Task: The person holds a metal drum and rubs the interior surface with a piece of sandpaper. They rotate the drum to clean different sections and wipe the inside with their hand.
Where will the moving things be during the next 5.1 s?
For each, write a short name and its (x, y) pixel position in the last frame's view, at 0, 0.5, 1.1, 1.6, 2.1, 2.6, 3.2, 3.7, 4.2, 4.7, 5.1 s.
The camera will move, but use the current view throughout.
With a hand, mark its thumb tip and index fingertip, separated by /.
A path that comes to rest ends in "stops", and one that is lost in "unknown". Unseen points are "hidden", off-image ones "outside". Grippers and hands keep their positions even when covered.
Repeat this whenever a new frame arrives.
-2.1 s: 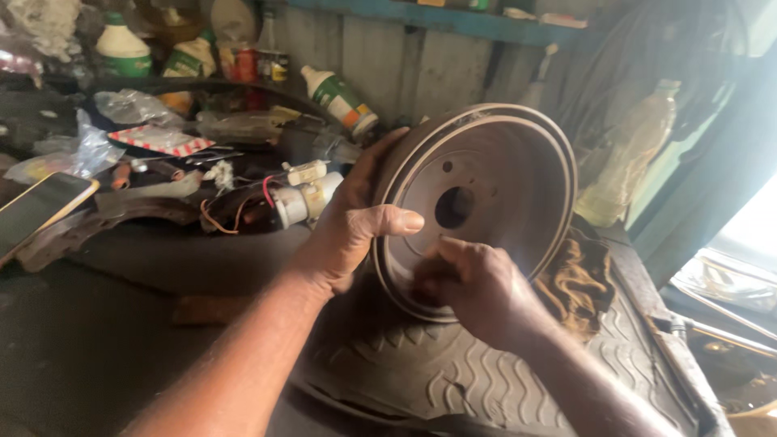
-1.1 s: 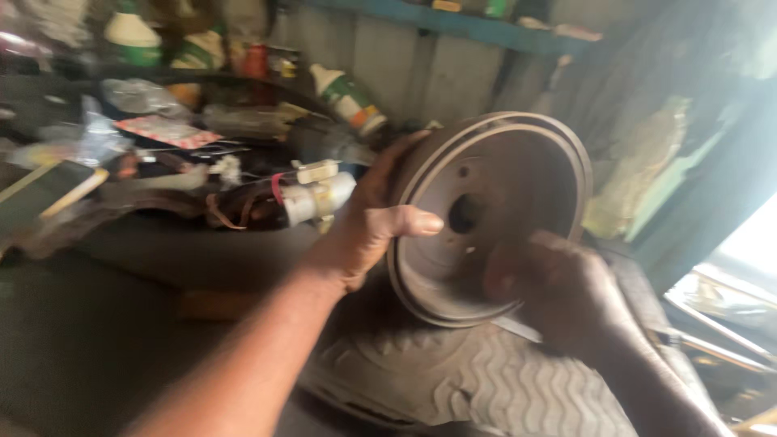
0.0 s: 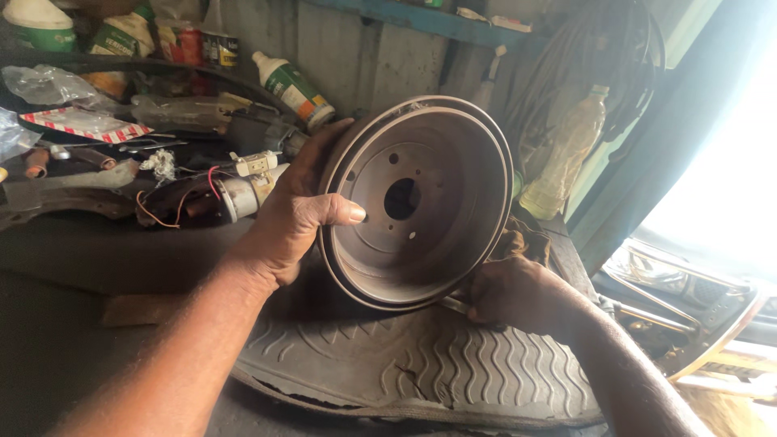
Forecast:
small piece of sandpaper: hidden hidden (489, 222) (415, 272) (395, 270) (380, 263) (399, 262) (418, 239) (418, 271) (381, 276) (370, 280)
dirty brown rag: (516, 252) (519, 247) (525, 257) (532, 270) stops
right hand: (470, 315)/(471, 303) (496, 288)/(501, 282) (508, 231)/(520, 190) (451, 285)/(421, 270) (420, 285)/(389, 273) (404, 278)/(378, 269) (426, 267)/(393, 259) (445, 240)/(435, 217) (445, 286)/(418, 269) (388, 281)/(379, 273) (384, 282)/(372, 277)

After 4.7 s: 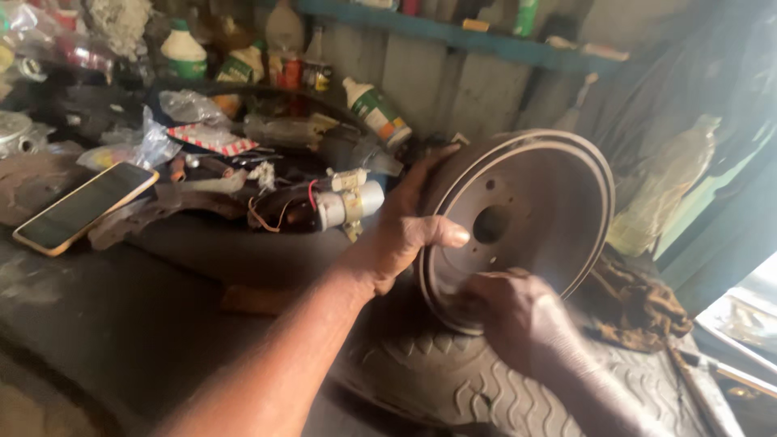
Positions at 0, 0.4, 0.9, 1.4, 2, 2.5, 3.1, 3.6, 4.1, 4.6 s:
small piece of sandpaper: (464, 294) (454, 297) (484, 290) (462, 309) (454, 309) (477, 310) (446, 297) (461, 304) stops
left hand: (457, 239)/(459, 153) (448, 241)/(454, 154) (448, 241)/(451, 157) (449, 243)/(453, 156) (450, 243)/(455, 157) (449, 241)/(454, 155) (447, 240)/(452, 153) (449, 240)/(451, 153) (482, 238)/(468, 138) (473, 242)/(463, 148)
right hand: (472, 300)/(462, 292) (468, 300)/(456, 294) (492, 291)/(479, 286) (482, 313)/(460, 303) (464, 320)/(457, 304) (491, 318)/(468, 301) (490, 348)/(450, 293) (502, 332)/(455, 293) (433, 314)/(446, 299) (488, 346)/(458, 301)

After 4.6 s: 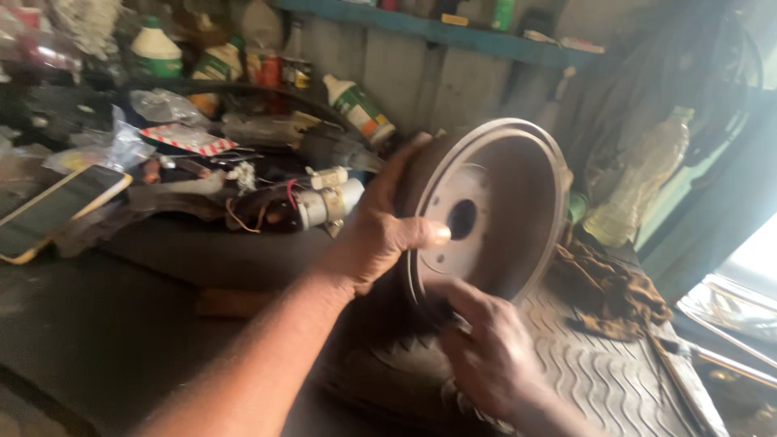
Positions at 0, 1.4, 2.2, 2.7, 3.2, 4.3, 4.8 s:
metal brake drum: (481, 221) (477, 227) (475, 227) (459, 204) (465, 238) (458, 236) (465, 227)
small piece of sandpaper: (435, 297) (470, 300) (439, 307) (471, 296) (502, 285) (477, 307) (433, 310)
left hand: (440, 234)/(430, 138) (424, 243)/(436, 142) (423, 242)/(434, 148) (437, 217)/(439, 131) (427, 224)/(448, 153) (416, 218)/(439, 153) (444, 203)/(443, 144)
right hand: (458, 337)/(428, 293) (484, 321)/(444, 292) (448, 339)/(433, 296) (437, 230)/(425, 258) (519, 315)/(483, 281) (510, 338)/(467, 305) (420, 352)/(431, 312)

